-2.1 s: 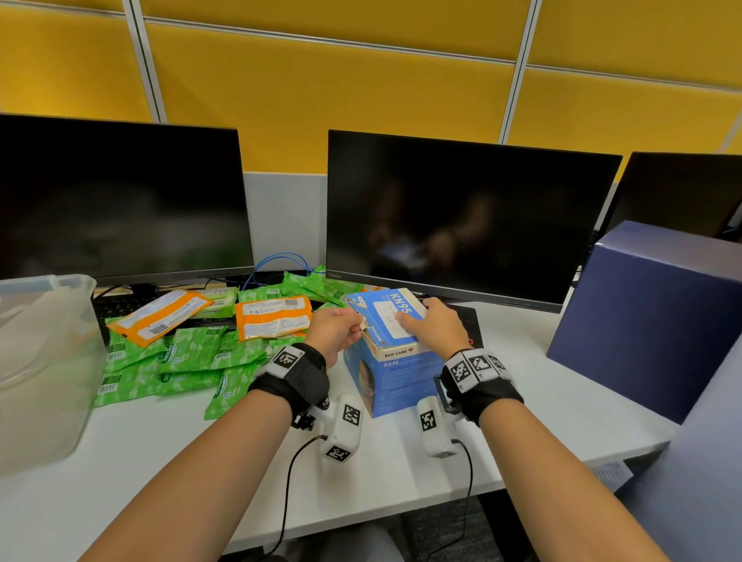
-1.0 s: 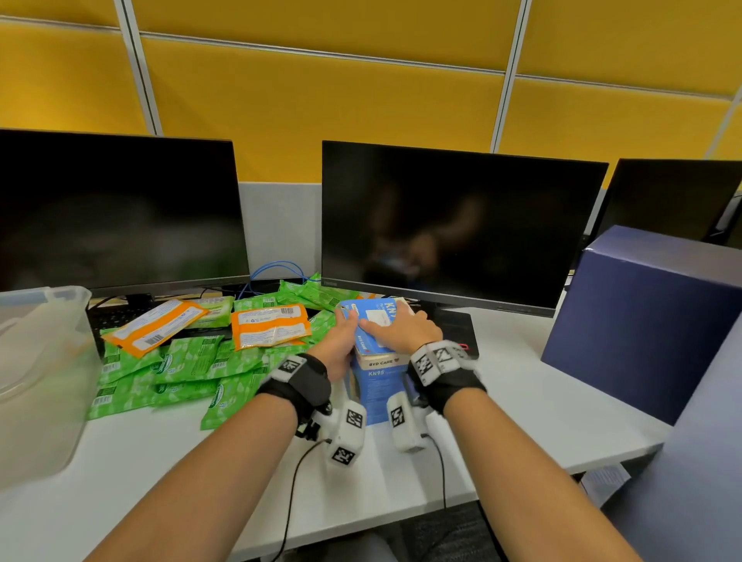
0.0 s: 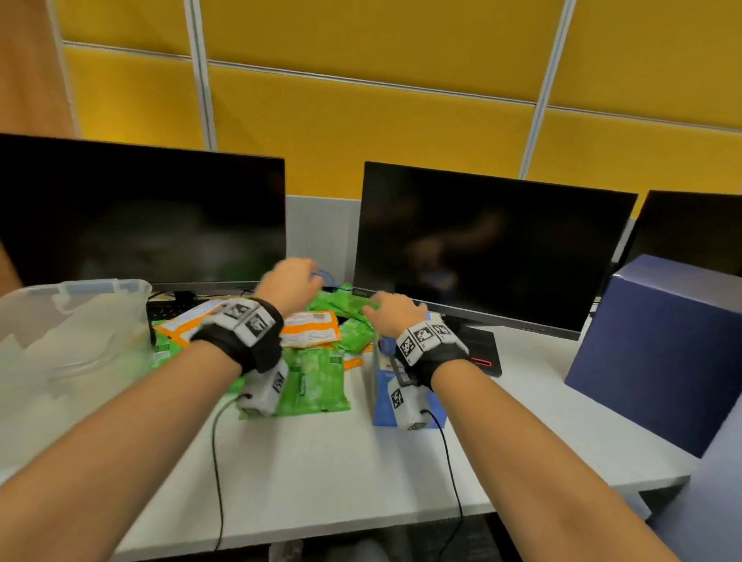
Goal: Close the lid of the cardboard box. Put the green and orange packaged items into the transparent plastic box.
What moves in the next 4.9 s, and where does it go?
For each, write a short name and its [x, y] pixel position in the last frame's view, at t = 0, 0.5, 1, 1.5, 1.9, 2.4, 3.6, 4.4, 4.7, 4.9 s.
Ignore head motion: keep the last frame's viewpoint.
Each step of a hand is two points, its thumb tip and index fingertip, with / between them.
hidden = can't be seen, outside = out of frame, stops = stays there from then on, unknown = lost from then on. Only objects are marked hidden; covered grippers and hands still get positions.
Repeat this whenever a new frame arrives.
blue KN95 cardboard box: [403, 377] [408, 355] stops
transparent plastic box: [70, 353] [29, 355] [36, 382] [90, 374] [120, 371] [132, 366] [140, 366] [136, 364] [143, 363] [142, 364]
green wipes packet: [270, 357] [270, 357] [295, 365] [226, 277] [103, 363] [105, 427] [105, 427] hidden hidden hidden
green wipes packet: hidden hidden hidden hidden hidden hidden [117, 291] [65, 400] [78, 411] [78, 411]
left hand: [307, 274]/[301, 272] [114, 347]/[122, 322] [73, 395]/[120, 346] [129, 391]/[147, 363] [40, 350]/[42, 319] [26, 337]/[61, 308] [39, 339]/[63, 309] [34, 339]/[63, 309] [27, 336]/[65, 310] [27, 337]/[65, 310]
right hand: [364, 306]/[370, 301] [259, 346]/[265, 341] [265, 391]/[289, 348] [232, 266]/[212, 274] [97, 358]/[107, 336] [89, 343]/[82, 344] [174, 285]/[186, 280] [136, 363]/[141, 365] [88, 333]/[93, 333] [199, 280]/[196, 287]

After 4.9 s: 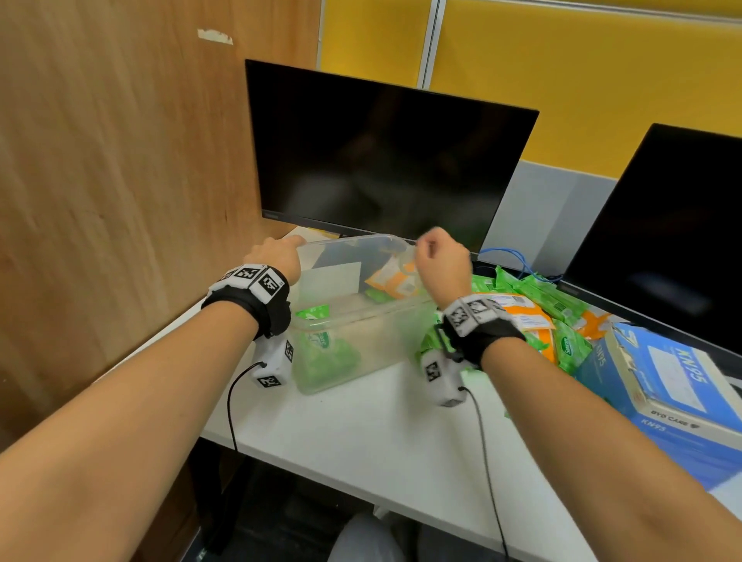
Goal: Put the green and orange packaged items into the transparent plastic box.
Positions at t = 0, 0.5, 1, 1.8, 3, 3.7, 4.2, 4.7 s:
transparent plastic box: [359, 311] [370, 315] [373, 315] [404, 326] [417, 322] stops
green wipes packet: [434, 342] [451, 346] [490, 292] [410, 266] [371, 345] [371, 345] [371, 345] hidden
green wipes packet: hidden hidden hidden hidden [491, 358] [485, 360] [528, 230] [374, 307]
left hand: [281, 260]/[304, 242] [290, 263]/[309, 240] [293, 261]/[315, 243] [340, 274]/[354, 250] [345, 265]/[355, 253] [344, 265]/[354, 249] [345, 270]/[354, 251] [353, 257]/[367, 254]
right hand: [426, 241]/[418, 248] [423, 366]/[446, 332] [500, 293]/[474, 292] [412, 267]/[409, 266] [523, 292]/[521, 299] [494, 350]/[510, 316] [552, 226]/[557, 215] [393, 303]/[394, 308]

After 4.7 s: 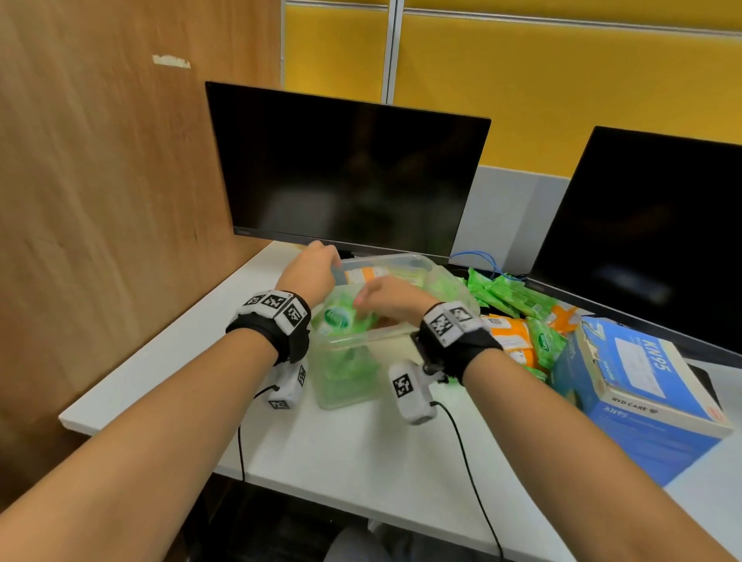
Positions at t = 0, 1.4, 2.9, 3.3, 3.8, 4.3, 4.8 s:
green wipes packet: [343, 316] [345, 338] [349, 339] hidden hidden hidden hidden
green wipes packet: hidden hidden [448, 268] [356, 318] [362, 324] [368, 337] [370, 337]
left hand: [322, 268]/[337, 265] [336, 337]/[350, 308] [306, 263]/[309, 264] [332, 257]/[346, 256] [371, 320]/[360, 309] [386, 324]/[379, 311] [384, 321]/[371, 316]
right hand: [363, 311]/[364, 316] [386, 343]/[384, 329] [442, 264]/[431, 258] [365, 310]/[383, 317] [379, 335]/[380, 324] [502, 288]/[498, 287] [438, 383]/[460, 342]

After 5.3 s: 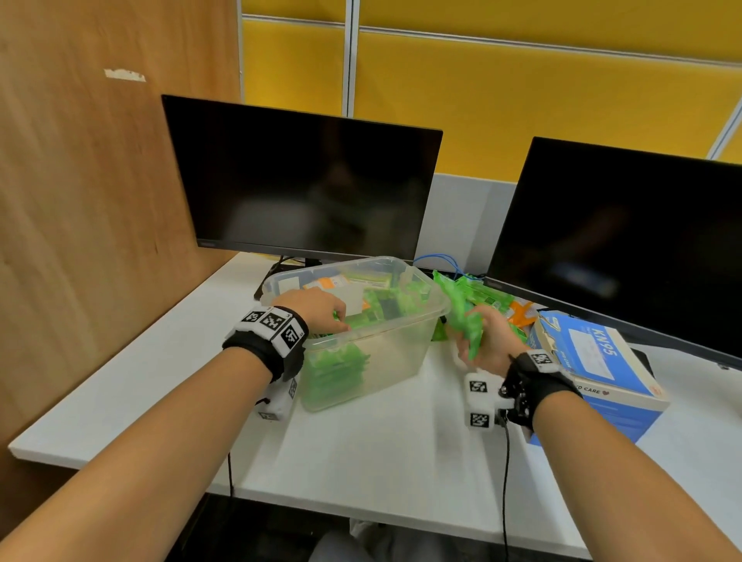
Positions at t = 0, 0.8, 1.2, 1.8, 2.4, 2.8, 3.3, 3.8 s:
green wipes packet: [460, 311] [328, 311] [329, 323] [339, 327] [340, 327] [335, 323] [334, 317] hidden
green wipes packet: hidden hidden hidden hidden hidden [460, 269] [401, 235] [339, 296]
left hand: [348, 325]/[338, 323] [318, 258]/[319, 272] [336, 300]/[329, 296] [353, 307]/[327, 301] [362, 313]/[328, 309] [360, 313]/[348, 305] [341, 253]/[334, 264] [330, 266]/[319, 263]
right hand: [462, 315]/[455, 321] [325, 305]/[341, 309] [332, 326]/[347, 325] [472, 302]/[472, 297] [444, 347]/[443, 339] [448, 289]/[444, 284] [393, 251]/[388, 244] [340, 289]/[350, 265]

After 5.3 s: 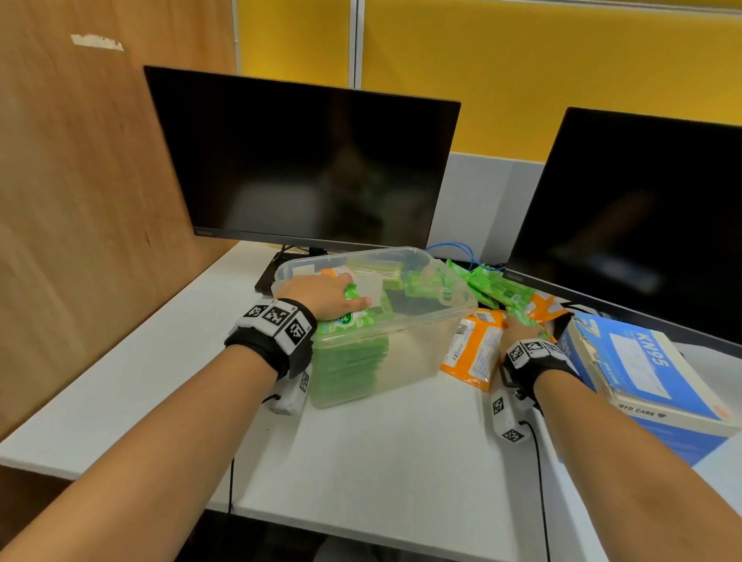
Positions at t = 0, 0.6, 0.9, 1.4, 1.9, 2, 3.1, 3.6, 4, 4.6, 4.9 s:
transparent plastic box: [376, 322] [376, 322] [376, 322] [376, 322] [374, 325] [372, 324] [339, 314] stops
green wipes packet: [527, 321] [493, 231] [378, 258] [340, 311] [347, 311] [345, 311] [299, 305] stops
green wipes packet: hidden hidden hidden hidden hidden hidden hidden [453, 283] [431, 226] [354, 326] [350, 346]
left hand: [370, 300]/[350, 280] [348, 282]/[336, 281] [321, 244]/[318, 242] [346, 266]/[341, 285] [368, 286]/[348, 274] [367, 289]/[357, 273] [317, 279]/[321, 285] [318, 278]/[321, 285] [320, 279]/[320, 287] stops
right hand: [500, 342]/[507, 322] [499, 246]/[495, 222] [400, 252]/[400, 239] [333, 308]/[351, 280] [405, 274]/[410, 265] [418, 281]/[430, 264] [423, 296]/[425, 266] [431, 296]/[431, 284] [443, 215]/[441, 221] [366, 312]/[364, 299] [374, 311]/[370, 296]

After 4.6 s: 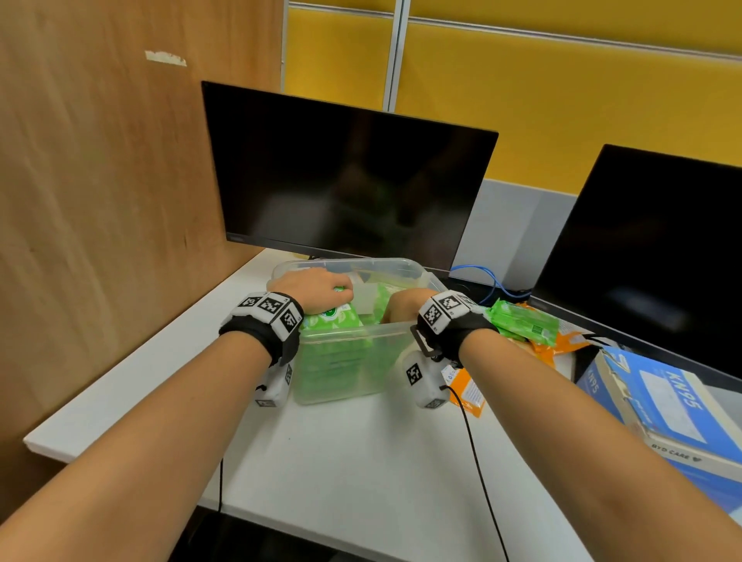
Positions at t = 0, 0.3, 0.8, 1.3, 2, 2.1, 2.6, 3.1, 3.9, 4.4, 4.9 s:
transparent plastic box: [357, 329] [357, 329] [357, 329] [357, 329] [357, 329] [357, 329] [357, 329] [364, 329] [437, 345] stops
green wipes packet: [332, 315] [331, 315] [329, 316] [327, 318] [328, 314] [329, 312] [329, 313] [416, 314] stops
green wipes packet: [377, 342] [374, 362] [381, 359] [381, 359] [381, 359] [381, 359] hidden hidden hidden hidden hidden
green wipes packet: [524, 322] [524, 322] [524, 322] [486, 317] [431, 256] [392, 289] [382, 350] [466, 379] stops
left hand: [351, 293]/[350, 301] [349, 292]/[346, 303] [348, 291]/[345, 301] [349, 289]/[350, 296] [352, 289]/[350, 297] [352, 289]/[350, 297] [349, 289]/[349, 297] [306, 257]/[294, 256] [353, 333]/[341, 315] [357, 336]/[352, 308] [335, 280]/[321, 282]
right hand: [388, 329]/[386, 314] [399, 328]/[394, 312] [477, 273]/[477, 265] [489, 338]/[514, 317] [419, 263]/[432, 255] [392, 293]/[407, 277] [403, 331]/[396, 313] [422, 287]/[421, 267] [532, 327]/[527, 284] [532, 328]/[529, 285] [522, 326]/[527, 292]

